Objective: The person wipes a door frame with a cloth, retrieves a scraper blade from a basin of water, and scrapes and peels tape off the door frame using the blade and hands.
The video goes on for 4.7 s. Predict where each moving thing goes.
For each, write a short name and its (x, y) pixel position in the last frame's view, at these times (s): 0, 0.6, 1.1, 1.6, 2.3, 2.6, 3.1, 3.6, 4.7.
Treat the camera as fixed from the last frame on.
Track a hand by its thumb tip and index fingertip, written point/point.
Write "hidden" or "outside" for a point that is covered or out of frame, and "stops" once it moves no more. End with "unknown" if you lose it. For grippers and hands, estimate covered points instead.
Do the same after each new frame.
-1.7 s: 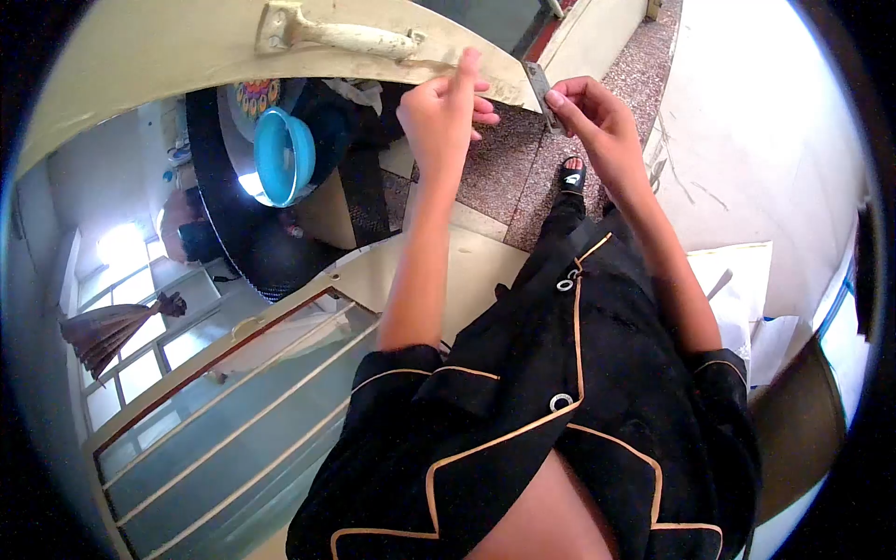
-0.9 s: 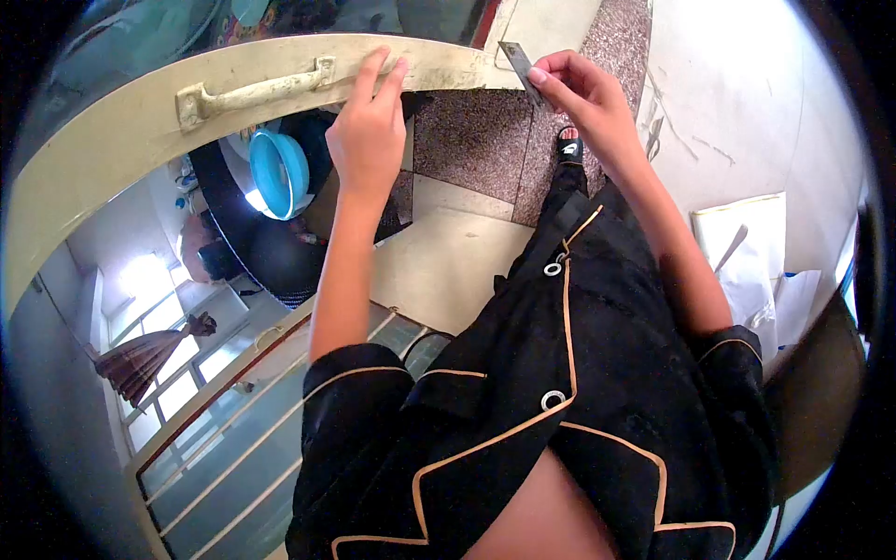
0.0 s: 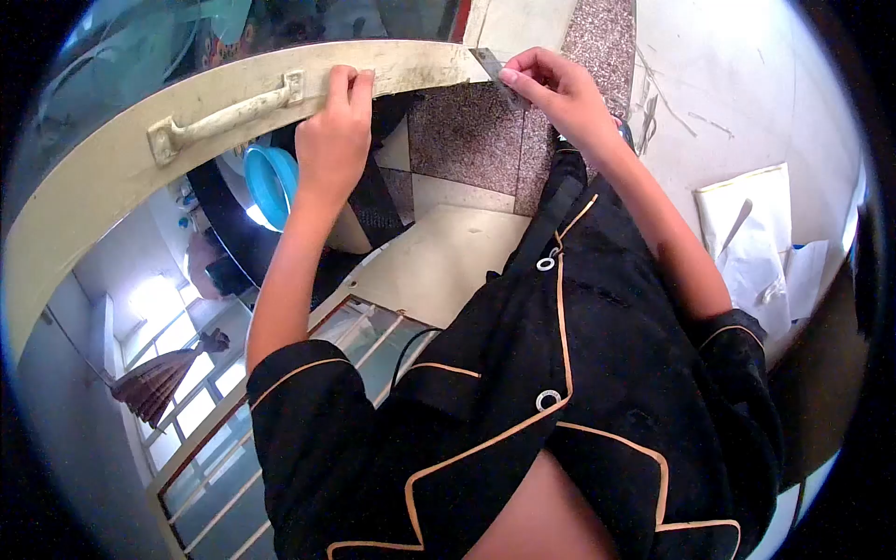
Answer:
metal scraper blade: (494, 73) (511, 100) (496, 113) (528, 119) (536, 105) (528, 101) (539, 106) (548, 106) (382, 79)
cream door with glass pane and handle: (231, 112) (222, 110) (218, 109) (224, 108) (219, 108) (224, 108) (229, 105) (216, 101) (201, 105)
left hand: (365, 97)/(366, 81) (353, 88)/(357, 79) (351, 86)/(354, 81) (367, 85)/(374, 64) (353, 87)/(366, 78) (360, 92)/(379, 83) (369, 79)/(368, 65) (340, 97)/(348, 77) (312, 85)/(327, 93)
right hand: (505, 76)/(506, 78) (539, 118)/(530, 87) (552, 138)/(518, 108) (572, 146)/(540, 111) (556, 119)/(555, 103) (547, 115)/(545, 101) (552, 112)/(550, 100) (562, 112)/(561, 104) (392, 84)/(401, 79)

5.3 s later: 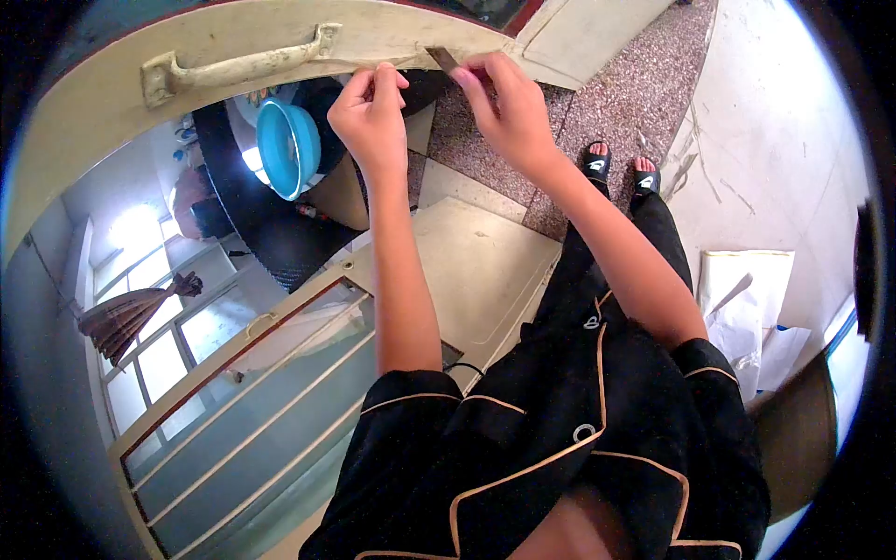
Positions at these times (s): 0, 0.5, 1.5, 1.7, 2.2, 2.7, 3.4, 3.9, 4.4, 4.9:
metal scraper blade: (445, 62) (471, 72) (497, 91) (486, 77) (491, 72) (471, 171) (500, 205) (480, 220) (426, 184) (439, 184)
cream door with glass pane and handle: (245, 62) (245, 62) (245, 62) (245, 62) (245, 62) (283, 107) (268, 112) (243, 145) (279, 96) (273, 105)
clear tape strip: (343, 64) (363, 60) (344, 48) (343, 52) (368, 83) (327, 196) (396, 238) hidden hidden hidden
left hand: (385, 65)/(403, 82) (412, 56)/(421, 81) (390, 48)/(390, 66) (385, 59)/(381, 76) (369, 117)/(347, 136) (308, 271)/(282, 288) (309, 251)/(281, 234) (367, 126)/(351, 132) (389, 126)/(379, 132) (349, 170)/(353, 166)
right hand: (457, 83)/(465, 75) (478, 87)/(488, 82) (496, 95)/(505, 89) (493, 91)/(502, 85) (497, 89)/(506, 83) (482, 178)/(485, 169) (502, 201)/(504, 187) (483, 218)/(484, 196) (427, 186)/(424, 163) (446, 194)/(444, 175)

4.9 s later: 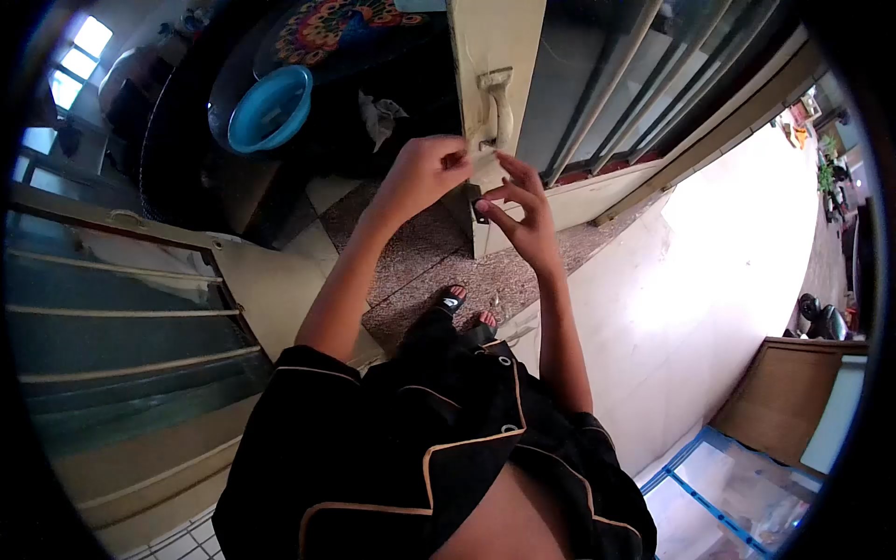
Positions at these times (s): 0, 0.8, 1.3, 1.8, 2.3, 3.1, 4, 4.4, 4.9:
metal scraper blade: (477, 203) (463, 207) (464, 205) (463, 205) (465, 206) (487, 201) (490, 147) (504, 130) (542, 130)
clear tape strip: hidden (471, 108) (444, 58) outside (59, 108) (310, 197) hidden hidden hidden
left hand: (461, 159)/(454, 159) (455, 120)/(439, 114) (418, 65)/(421, 83) unknown
right hand: (478, 209)/(483, 201) (468, 209)/(471, 200) (468, 204)/(472, 194) (467, 204)/(471, 196) (466, 203)/(472, 195) (492, 206)/(495, 196) (495, 148)/(497, 152) (517, 123)/(520, 128) (550, 135)/(548, 143)

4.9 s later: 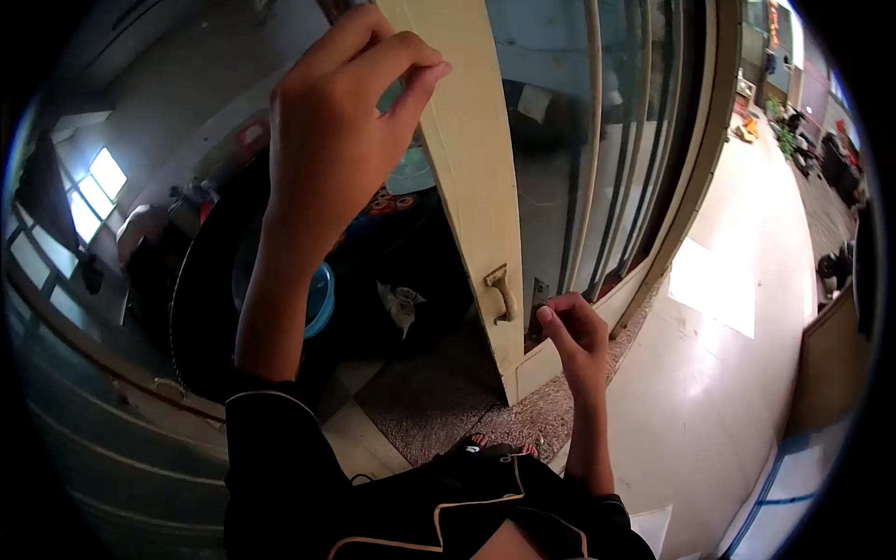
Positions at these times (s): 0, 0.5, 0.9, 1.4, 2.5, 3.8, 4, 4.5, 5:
metal scraper blade: (538, 308) (532, 319) (542, 304) (564, 278) outside outside (466, 59) (432, 184) (420, 201)
cream door with glass pane and handle: (500, 294) (500, 294) (500, 294) (490, 293) (413, 260) (381, 258) (381, 258) (400, 264) (426, 264)
clear tape strip: hidden hidden hidden (379, 19) (379, 19) outside (386, 8) (393, 15) (367, 16)
left hand: (439, 78)/(441, 56) outside (303, 90)/(292, 56) (428, 165)/(406, 114) (384, 59)/(381, 35) (423, 63)/(400, 55) (404, 65)/(392, 48) (389, 58)/(405, 52) (376, 54)/(381, 59)
right hand: (544, 311)/(545, 315) (538, 319)/(539, 324) (546, 308)/(548, 309) (568, 283)/(568, 284) outside outside/(481, 1) (470, 75)/(474, 63) (443, 195)/(450, 186) (435, 210)/(436, 198)

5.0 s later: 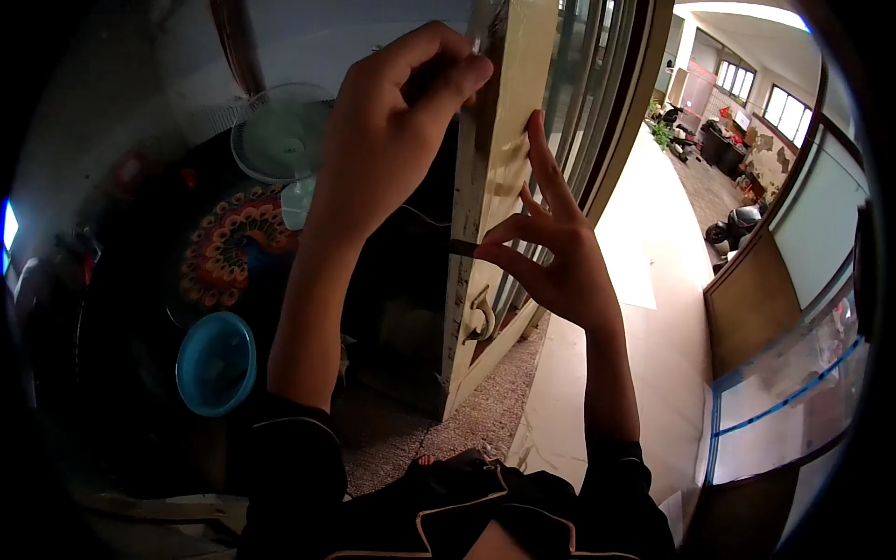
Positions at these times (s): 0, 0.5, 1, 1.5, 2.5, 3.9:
metal scraper blade: (465, 249) (469, 259) (462, 259) (482, 339) (481, 374) (603, 460)
clear tape strip: (484, 28) (488, 37) (454, 170) (432, 335) (355, 458) hidden
left hand: (485, 78)/(472, 83) (495, 89)/(473, 104) (417, 189)/(429, 182) (403, 343)/(415, 336) (343, 442)/(343, 444) (560, 514)/(569, 500)
right hand: (483, 258)/(490, 247) (488, 261)/(497, 261) (483, 262)/(490, 262) (500, 338)/(503, 333) (484, 374)/(484, 367) (601, 457)/(609, 455)

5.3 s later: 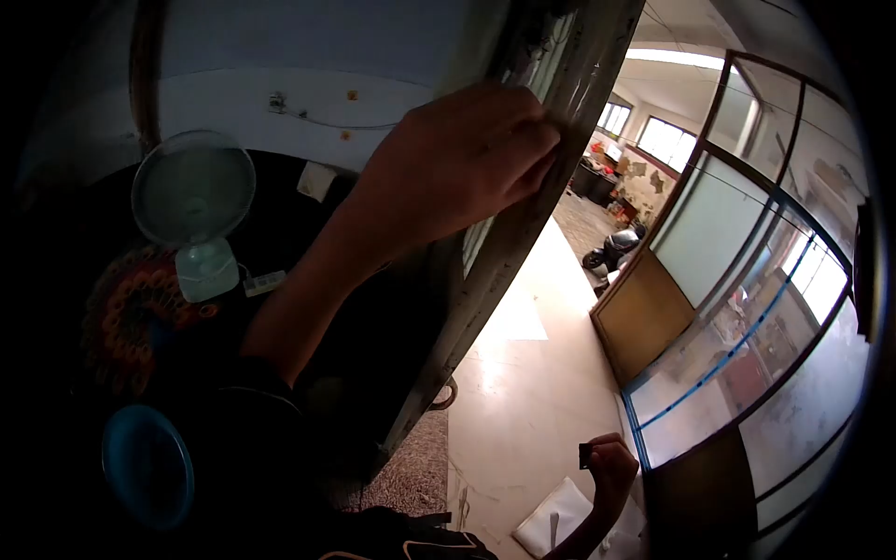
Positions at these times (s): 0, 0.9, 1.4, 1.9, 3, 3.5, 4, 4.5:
left hand: (535, 159)/(557, 131) (564, 155)/(612, 129) unknown

